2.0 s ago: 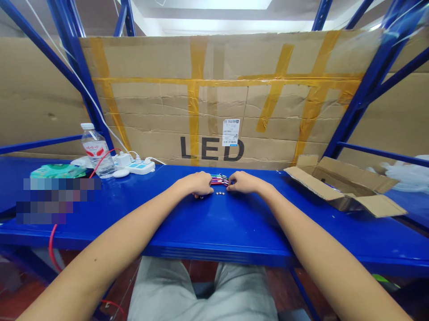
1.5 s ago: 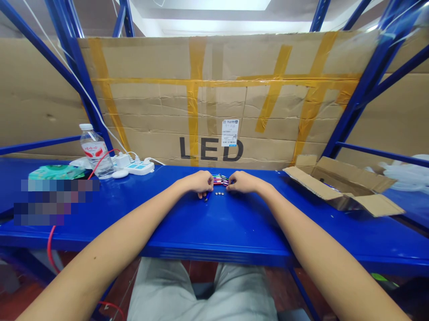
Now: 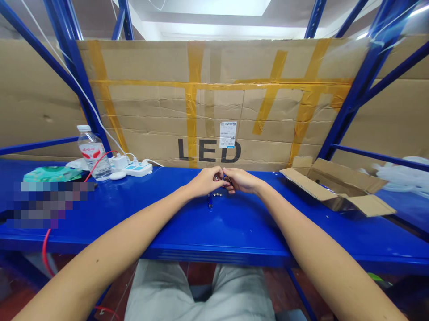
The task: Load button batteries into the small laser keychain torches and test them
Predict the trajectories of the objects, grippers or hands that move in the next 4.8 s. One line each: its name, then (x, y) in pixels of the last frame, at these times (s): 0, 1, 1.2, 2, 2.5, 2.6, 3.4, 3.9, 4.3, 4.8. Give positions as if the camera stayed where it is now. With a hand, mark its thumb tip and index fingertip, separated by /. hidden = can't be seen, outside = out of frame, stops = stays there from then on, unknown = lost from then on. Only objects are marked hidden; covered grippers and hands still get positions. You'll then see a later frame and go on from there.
blue torch cap with carabiner: (225, 178) (221, 174) (221, 175) (219, 175) (231, 190) (230, 194) (233, 197) stops
left hand: (227, 182)/(222, 180) (215, 172)/(219, 171) (217, 172)/(221, 171) (217, 170)/(218, 169) (210, 181)/(211, 180) (211, 184)/(210, 182) (207, 189)/(209, 190) (210, 192)/(210, 192) (213, 195)/(209, 191) (213, 198)/(209, 191)
right hand: (218, 168)/(221, 176) (219, 172)/(223, 171) (221, 173)/(223, 173) (215, 178)/(220, 175) (231, 193)/(233, 196) (230, 195)/(235, 197) (232, 198)/(233, 196) (233, 199)/(233, 198) (233, 199)/(234, 199) (230, 201)/(232, 199)

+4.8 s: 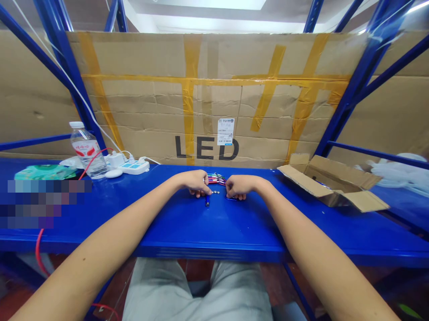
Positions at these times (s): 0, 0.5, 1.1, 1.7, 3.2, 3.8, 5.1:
red torch body: hidden (212, 183) (212, 184) (215, 172) (215, 179) stops
red torch cap with carabiner: hidden (221, 184) (219, 184) (223, 173) (223, 180) (225, 181) hidden
left hand: (211, 195)/(207, 189) (208, 178)/(210, 181) (210, 185)/(211, 184) (215, 174)/(217, 174) (214, 180)/(213, 184) (209, 183)/(210, 183) (214, 187)/(216, 187)
right hand: (228, 198)/(230, 196) (227, 185)/(228, 187) (222, 184)/(220, 187) (222, 175)/(224, 176) (227, 182)/(224, 183) (231, 184)/(224, 183) (220, 188)/(219, 190)

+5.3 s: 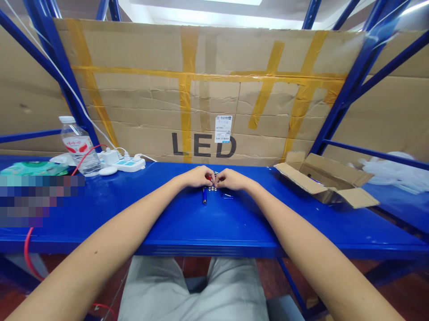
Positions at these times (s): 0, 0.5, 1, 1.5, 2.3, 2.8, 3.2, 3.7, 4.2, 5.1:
red torch body: (209, 177) (209, 177) (201, 171) (197, 178) (191, 191) (196, 196) (200, 196) stops
red torch cap with carabiner: hidden hidden (220, 176) (220, 178) (220, 178) (220, 178) (221, 178) (219, 178) (217, 168) (216, 166)
left hand: (211, 186)/(214, 185) (212, 186)/(214, 185) (203, 173)/(206, 172) (196, 187)/(194, 184) (199, 189)/(196, 186) (199, 191)/(199, 189) (202, 192)/(201, 190) (203, 193)/(202, 190) (214, 173)/(217, 168) (216, 164)/(212, 164)
right hand: (217, 186)/(215, 188) (216, 187)/(215, 188) (219, 178)/(216, 180) (221, 181)/(218, 183) (222, 182)/(219, 185) (223, 182)/(218, 185) (223, 183)/(220, 186) (222, 183)/(219, 186) (213, 164)/(219, 169) (216, 163)/(219, 162)

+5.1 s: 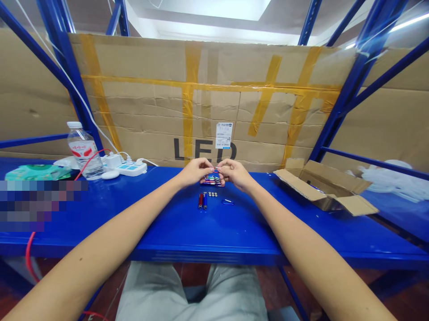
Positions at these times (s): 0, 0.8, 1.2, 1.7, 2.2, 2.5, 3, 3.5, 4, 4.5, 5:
red torch cap with carabiner: (217, 171) (217, 177) (217, 176) (217, 178) (219, 178) (218, 178) (217, 174) (218, 176) (223, 178) (228, 186) (230, 192)
left hand: (216, 169)/(212, 170) (217, 176)/(216, 178) (215, 173)/(214, 173) (216, 175)/(215, 177) (216, 177)/(218, 176) (216, 176)/(218, 176) (214, 172)/(215, 171) (216, 175)/(217, 176) (205, 168)/(206, 165) (198, 180)/(201, 180) (195, 192)/(196, 193)
right hand: (216, 169)/(220, 167) (212, 181)/(218, 181) (213, 175)/(219, 175) (213, 181)/(219, 180) (214, 180)/(221, 181) (214, 181)/(221, 181) (214, 174)/(217, 172) (218, 178)/(219, 175) (220, 176)/(219, 173) (230, 190)/(226, 190) (233, 193)/(232, 193)

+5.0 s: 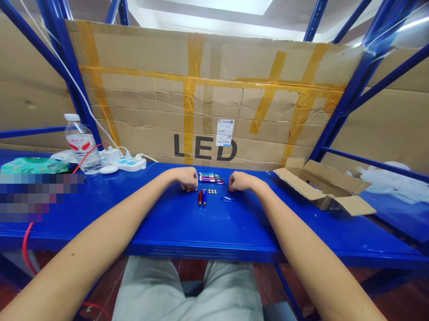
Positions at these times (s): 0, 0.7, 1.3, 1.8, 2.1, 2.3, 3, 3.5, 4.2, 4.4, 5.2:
purple torch body: (206, 180) (206, 180) (206, 180) (206, 180) (206, 180) (206, 180) (206, 180) (206, 180) (210, 181) (207, 170) (212, 171)
left hand: (194, 188)/(196, 190) (198, 188)/(198, 189) (198, 188)/(199, 190) (198, 189)/(199, 190) (199, 188)/(199, 188) (199, 190)/(196, 187) (203, 197)/(198, 189) (205, 175)/(201, 175) (209, 182)/(205, 182) (209, 173)/(208, 172) (213, 173)/(213, 174)
right hand: (232, 191)/(231, 191) (228, 194)/(227, 195) (225, 190)/(225, 191) (224, 191)/(225, 191) (224, 190)/(225, 191) (224, 188)/(225, 190) (224, 189)/(225, 190) (226, 182)/(222, 184) (222, 184)/(221, 185) (221, 174)/(219, 176) (217, 174)/(214, 177)

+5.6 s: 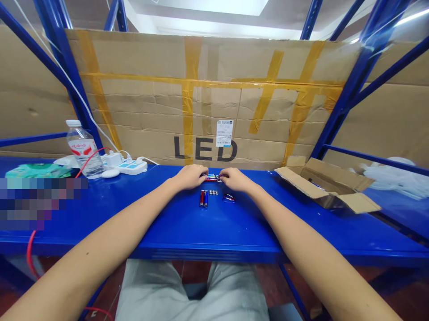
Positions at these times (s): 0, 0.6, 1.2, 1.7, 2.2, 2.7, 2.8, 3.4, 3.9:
purple torch body: (204, 176) hidden hidden hidden hidden hidden hidden (191, 196) (196, 199)
left hand: (207, 176)/(207, 177) (217, 193)/(215, 196) (216, 192)/(214, 197) (214, 191)/(212, 196) (217, 190)/(214, 192) (192, 181)/(195, 182) (190, 186)/(193, 185) (197, 193)/(196, 190) (194, 194)/(198, 193)

